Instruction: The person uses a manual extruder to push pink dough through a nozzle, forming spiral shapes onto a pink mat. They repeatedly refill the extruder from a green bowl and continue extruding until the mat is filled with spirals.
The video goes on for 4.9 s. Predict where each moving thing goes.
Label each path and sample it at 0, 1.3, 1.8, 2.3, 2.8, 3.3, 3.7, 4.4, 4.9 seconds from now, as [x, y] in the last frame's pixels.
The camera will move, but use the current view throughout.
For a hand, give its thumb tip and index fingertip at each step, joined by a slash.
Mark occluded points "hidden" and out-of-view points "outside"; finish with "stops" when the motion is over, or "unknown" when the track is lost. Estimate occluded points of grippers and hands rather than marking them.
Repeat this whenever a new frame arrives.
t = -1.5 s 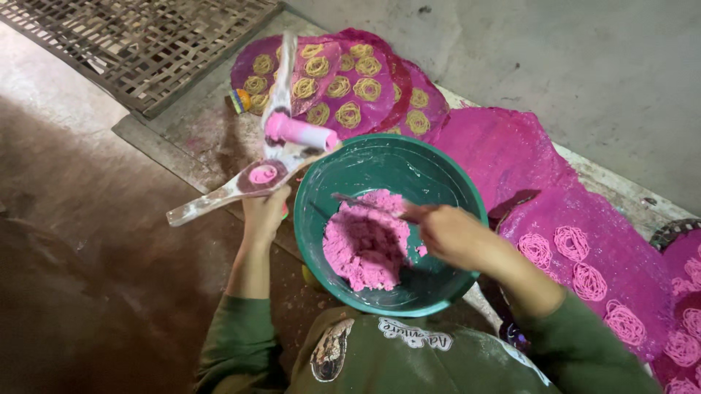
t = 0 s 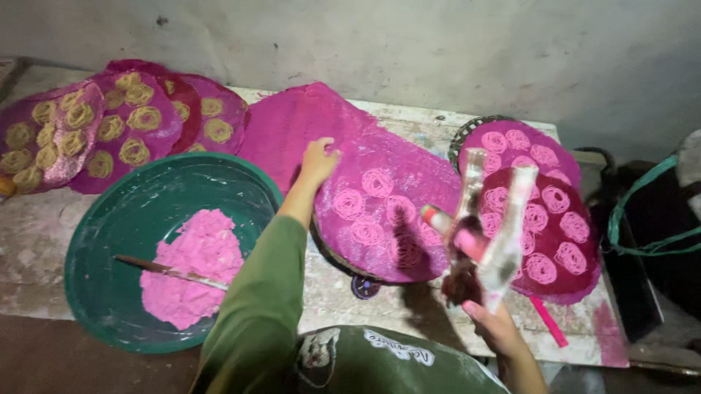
metal hand-press dough extruder: [480, 243] [520, 235] [516, 232] [503, 228] [480, 222] [406, 217] [381, 200] [390, 193] [395, 191]
round pink mesh mat: [389, 208] [396, 209] [399, 199] [391, 202] [392, 191] [386, 175] stops
left hand: [345, 145]/[335, 130] [351, 158]/[348, 147] [337, 204]/[329, 201] [341, 222]/[341, 217] [360, 245]/[328, 233] [338, 170]/[362, 155] [312, 159]/[323, 160] [322, 156]/[333, 156] [342, 180]/[363, 188]
right hand: [471, 306]/[473, 265] [501, 284]/[493, 261] [497, 279]/[483, 249] [485, 275]/[471, 245] [482, 266]/[464, 245] [443, 223]/[429, 254] [409, 211]/[417, 239] [416, 204]/[430, 229] [419, 203]/[422, 216]

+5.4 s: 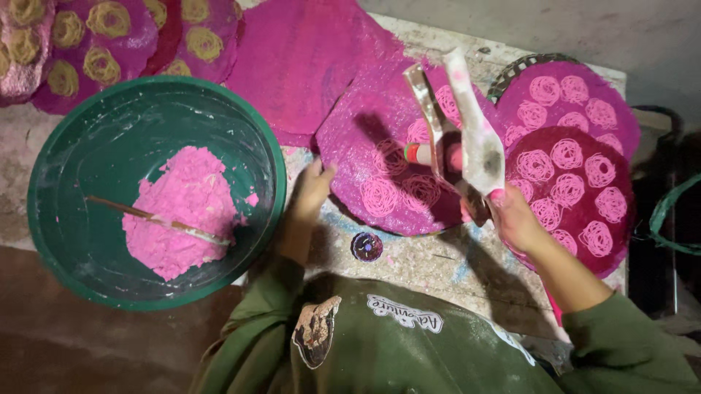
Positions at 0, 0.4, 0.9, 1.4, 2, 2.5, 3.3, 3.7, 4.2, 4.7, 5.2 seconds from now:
metal hand-press dough extruder: [462, 155] [467, 164] [403, 178] [393, 158] [390, 143] [401, 135] [370, 115] [370, 106] [382, 90] [376, 101] [312, 127]
left hand: [336, 158]/[333, 144] [361, 197]/[354, 185] [303, 109]/[336, 118] [304, 106]/[324, 116] [297, 88]/[321, 95] [329, 131]/[343, 128] [270, 54]/[298, 71] [270, 49]/[297, 63] [304, 56]/[353, 70] [321, 74]/[360, 109] [315, 164]/[304, 127]
right hand: [500, 191]/[464, 198] [503, 200]/[471, 220] [443, 183]/[433, 216] [423, 170]/[439, 194] [420, 162]/[422, 164] [429, 158]/[422, 151] [401, 124]/[410, 144] [399, 116]/[406, 132] [407, 102]/[411, 111] [393, 117]/[397, 123] [343, 179]/[348, 159]

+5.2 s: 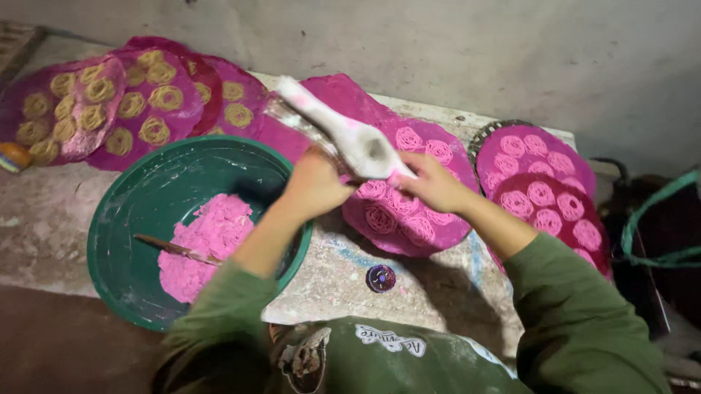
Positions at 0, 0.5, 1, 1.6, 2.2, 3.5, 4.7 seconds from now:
metal hand-press dough extruder: [359, 149] [180, 286] [137, 243] [62, 213] [41, 217] [79, 241] [87, 219]
long narrow metal spatula: [186, 253] [186, 253] [186, 250] [185, 247] [189, 232] [153, 222] [188, 228]
left hand: [360, 176]/[353, 150] [203, 290]/[218, 268] [93, 256]/[170, 257] [81, 230]/[65, 222] [63, 232]/[48, 224] [100, 258]/[84, 220] [76, 225]/[40, 192]
right hand: [384, 181]/[382, 174] [220, 280]/[239, 274] [197, 217]/[194, 199] [184, 263]/[183, 250] [169, 247]/[175, 240] [109, 219]/[98, 214] [138, 241]/[132, 229]

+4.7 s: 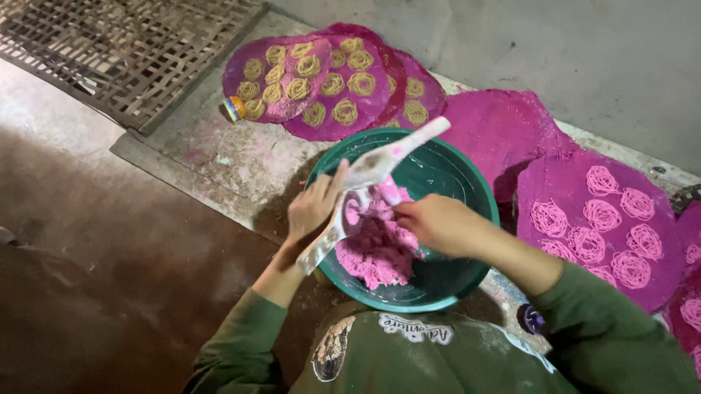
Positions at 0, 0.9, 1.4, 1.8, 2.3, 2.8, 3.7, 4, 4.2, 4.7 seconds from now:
metal hand-press dough extruder: [359, 192] [518, 266] [664, 327] outside outside outside outside outside outside outside
round pink mesh mat: [598, 230] [598, 230] [598, 230] [596, 232] [589, 233] [564, 245] [555, 248] [572, 249] [590, 248] [595, 231]
left hand: [345, 193]/[340, 161] [479, 297]/[482, 254] [627, 349]/[639, 310] [686, 221]/[680, 192] [576, 201]/[556, 196] [541, 261]/[534, 251] [500, 237]/[492, 224] [528, 239]/[524, 224] [549, 230]/[550, 218] [555, 203]/[554, 194]
right hand: [402, 225]/[393, 212] [627, 252]/[575, 195] outside outside outside outside/[694, 312] outside outside outside outside

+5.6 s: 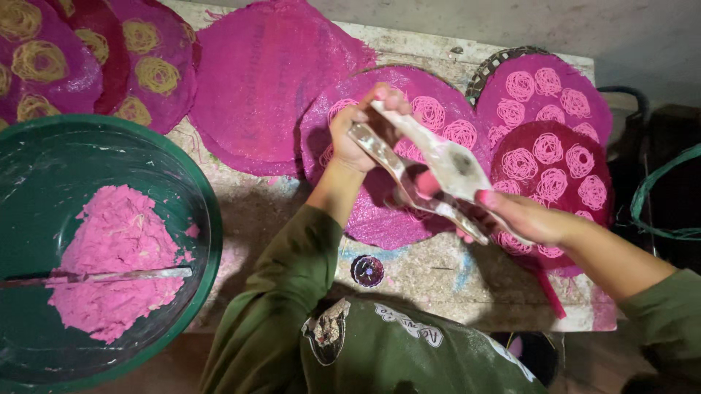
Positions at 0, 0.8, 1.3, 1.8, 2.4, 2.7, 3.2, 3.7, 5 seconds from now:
metal hand-press dough extruder: [436, 175] [427, 172] [435, 167] [475, 161] [540, 192] [524, 188] [431, 211] [409, 180] [434, 163]
small clump of pink dough strands: hidden hidden [385, 195] [393, 198] [310, 180] [76, 254] hidden hidden hidden
left hand: [363, 113]/[378, 100] [344, 97]/[358, 100] [367, 126]/[390, 143] [385, 222]/[415, 187] [279, 168]/[292, 163] [88, 270]/[59, 240] [331, 131]/[375, 129] [316, 110]/[338, 128] [353, 171]/[351, 152]
right hand: [485, 193]/[455, 217] [459, 188]/[457, 222] [469, 193]/[456, 212] [505, 197]/[473, 195] [576, 246]/[505, 213] [557, 235]/[502, 209] [475, 214]/[449, 240] [443, 193]/[449, 223] [460, 188]/[457, 194]

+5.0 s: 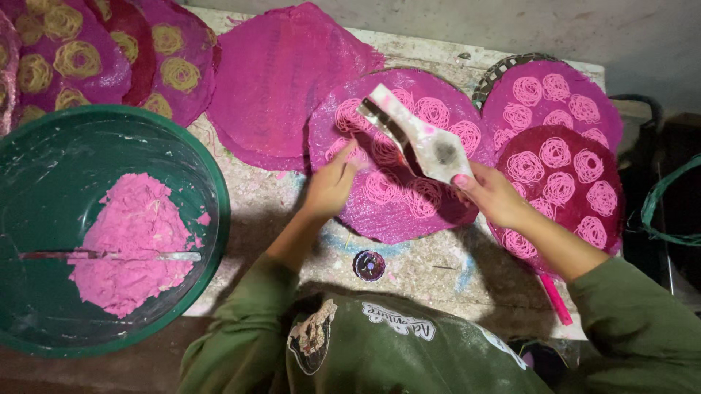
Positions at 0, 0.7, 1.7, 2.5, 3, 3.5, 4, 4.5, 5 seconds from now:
metal hand-press dough extruder: [432, 153] [395, 206] [420, 201] [382, 187] [353, 168] [353, 162] [372, 154] [483, 207] [547, 260]
round pink mesh mat: [396, 155] [396, 155] [396, 155] [396, 155] [396, 155] [396, 155] [396, 155] [397, 163] [411, 168]
left hand: [353, 157]/[353, 142] [305, 149]/[327, 167] [361, 156]/[380, 169] [274, 132]/[307, 146] [254, 129]/[279, 146] [254, 118]/[279, 132] [300, 154]/[323, 153] [343, 213]/[328, 182] [333, 223]/[328, 204]
right hand: [456, 176]/[455, 185] [429, 222]/[432, 236] [448, 222]/[444, 221] [423, 192]/[421, 207] [387, 175]/[398, 180] [387, 168]/[395, 170] [404, 173]/[407, 182] [501, 255]/[469, 244] [558, 310]/[516, 291]

